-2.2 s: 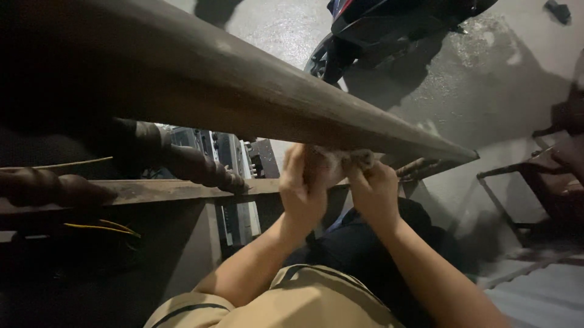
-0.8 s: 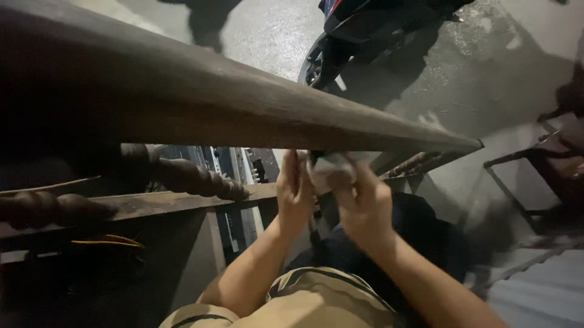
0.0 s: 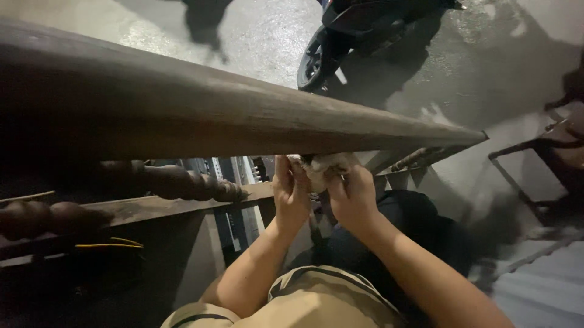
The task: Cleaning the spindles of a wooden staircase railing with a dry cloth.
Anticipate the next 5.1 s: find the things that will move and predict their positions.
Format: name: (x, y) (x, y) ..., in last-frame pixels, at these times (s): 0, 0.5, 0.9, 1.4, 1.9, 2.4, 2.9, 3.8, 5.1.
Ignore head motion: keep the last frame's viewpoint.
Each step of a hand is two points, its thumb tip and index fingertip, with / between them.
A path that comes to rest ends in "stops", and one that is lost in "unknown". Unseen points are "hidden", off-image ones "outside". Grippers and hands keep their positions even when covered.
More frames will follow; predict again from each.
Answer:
off-white cleaning cloth: (323, 166) (321, 166) (318, 174) (319, 174) (320, 174) (319, 173) (321, 174) (319, 192) (321, 171)
left hand: (297, 169)/(286, 145) (295, 167)/(294, 148) (304, 175)/(301, 149) (302, 176)/(304, 151) (307, 164)/(315, 153) (308, 166)/(316, 160) (310, 167)/(318, 156) (316, 188)/(305, 160) (312, 165)/(314, 150)
right hand: (330, 178)/(328, 176) (327, 171)/(321, 155) (327, 183)/(325, 158) (325, 182)/(333, 152) (330, 176)/(329, 161) (331, 180)/(328, 159) (331, 179)/(328, 166) (325, 198)/(325, 167) (334, 167)/(332, 157)

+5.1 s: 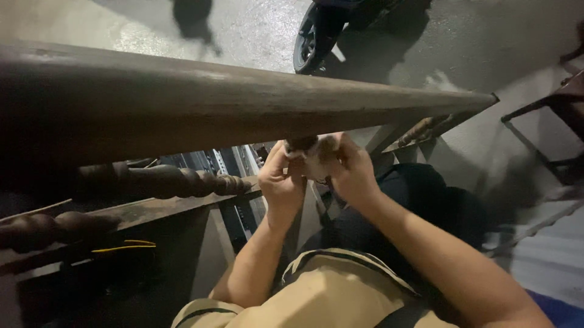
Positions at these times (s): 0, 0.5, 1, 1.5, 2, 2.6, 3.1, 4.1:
left hand: (303, 156)/(303, 140) (301, 168)/(302, 145) (300, 171)/(300, 145) (317, 168)/(296, 137) (307, 167)/(305, 148) (313, 169)/(307, 145) (307, 171)/(300, 138) (308, 165)/(305, 146)
right hand: (327, 155)/(324, 144) (328, 172)/(317, 145) (333, 170)/(323, 144) (325, 175)/(324, 139) (309, 174)/(311, 148) (318, 172)/(313, 140) (318, 176)/(308, 148) (319, 180)/(315, 143)

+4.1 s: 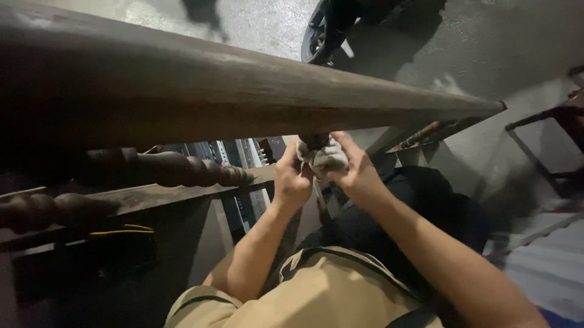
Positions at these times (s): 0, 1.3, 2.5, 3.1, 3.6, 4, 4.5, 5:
off-white cleaning cloth: (326, 160) (321, 167) (317, 166) (317, 159) (334, 158) (326, 152) (313, 168) (314, 172)
left hand: (317, 158)/(315, 139) (305, 167)/(312, 148) (289, 148)/(291, 135) (289, 122)/(295, 125) (312, 130)/(310, 119) (294, 109)/(302, 107) (312, 163)/(302, 138) (310, 159)/(295, 135)
right hand: (327, 175)/(325, 137) (326, 182)/(326, 136) (321, 191)/(336, 133) (321, 182)/(332, 126) (331, 169)/(342, 127) (323, 172)/(336, 128) (317, 176)/(333, 133) (319, 173)/(329, 134)

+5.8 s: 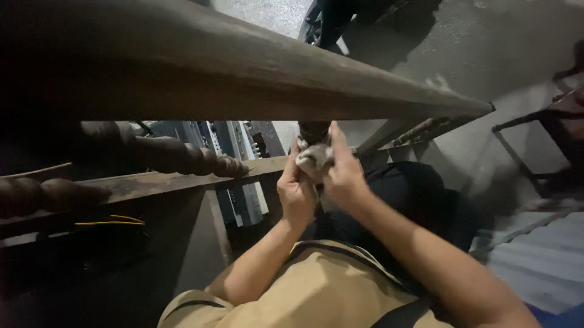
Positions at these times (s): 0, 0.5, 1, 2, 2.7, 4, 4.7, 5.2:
off-white cleaning cloth: (313, 160) (318, 154) (317, 161) (319, 159) (316, 167) (317, 147) stops
left hand: (307, 163)/(297, 140) (306, 150)/(301, 120) (306, 151)/(298, 128) (303, 138)/(304, 118) (303, 156)/(298, 129) (297, 129)/(303, 115) (298, 140)/(302, 127) (299, 147)/(302, 124)
right hand: (330, 165)/(336, 122) (326, 164)/(337, 121) (319, 170)/(328, 136) (320, 167)/(331, 127) (318, 186)/(328, 146) (325, 156)/(312, 129) (316, 164)/(317, 155) (318, 151)/(313, 136)

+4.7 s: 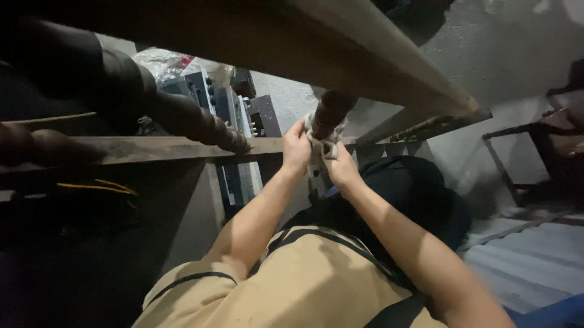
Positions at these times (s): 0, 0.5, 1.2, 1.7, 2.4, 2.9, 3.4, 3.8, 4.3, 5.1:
off-white cleaning cloth: (323, 146) (328, 140) (330, 142) (326, 145) (324, 147) (322, 148) (323, 149) (312, 142) (331, 151) (315, 159)
left hand: (309, 128)/(315, 116) (313, 134)/(319, 111) (317, 131)/(321, 110) (315, 146)/(306, 119) (321, 136)/(316, 116) (311, 147)/(306, 121) (322, 152)/(311, 134) (303, 119)/(295, 107) (328, 144)/(302, 119) (308, 152)/(313, 142)
right hand: (324, 154)/(325, 146) (331, 141)/(328, 125) (335, 134)/(327, 120) (333, 146)/(328, 124) (321, 152)/(325, 141) (327, 157)/(328, 144) (323, 161)/(326, 148) (323, 159)/(321, 144) (323, 166)/(327, 157) (320, 159)/(327, 135)

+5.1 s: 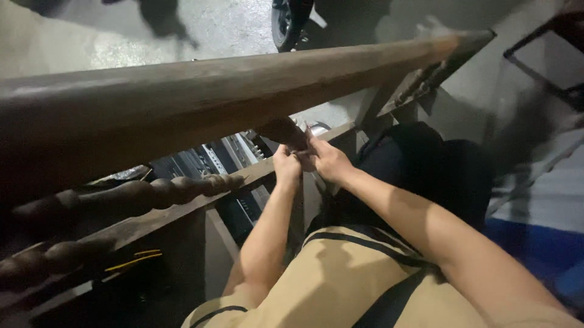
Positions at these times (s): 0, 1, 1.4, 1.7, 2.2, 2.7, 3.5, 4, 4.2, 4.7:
left hand: (298, 152)/(299, 140) (305, 154)/(302, 140) (300, 153)/(300, 145) (309, 159)/(306, 153) (293, 150)/(300, 136) (298, 153)/(294, 148) (291, 153)/(290, 149) (304, 153)/(296, 154) (293, 154)/(283, 151) (289, 152)/(288, 154)
right hand: (309, 156)/(305, 130) (321, 152)/(310, 133) (321, 156)/(310, 139) (316, 164)/(312, 155) (317, 162)/(313, 143) (320, 161)/(315, 142) (314, 164)/(315, 144) (320, 163)/(318, 143) (315, 167)/(311, 144) (313, 162)/(306, 145)

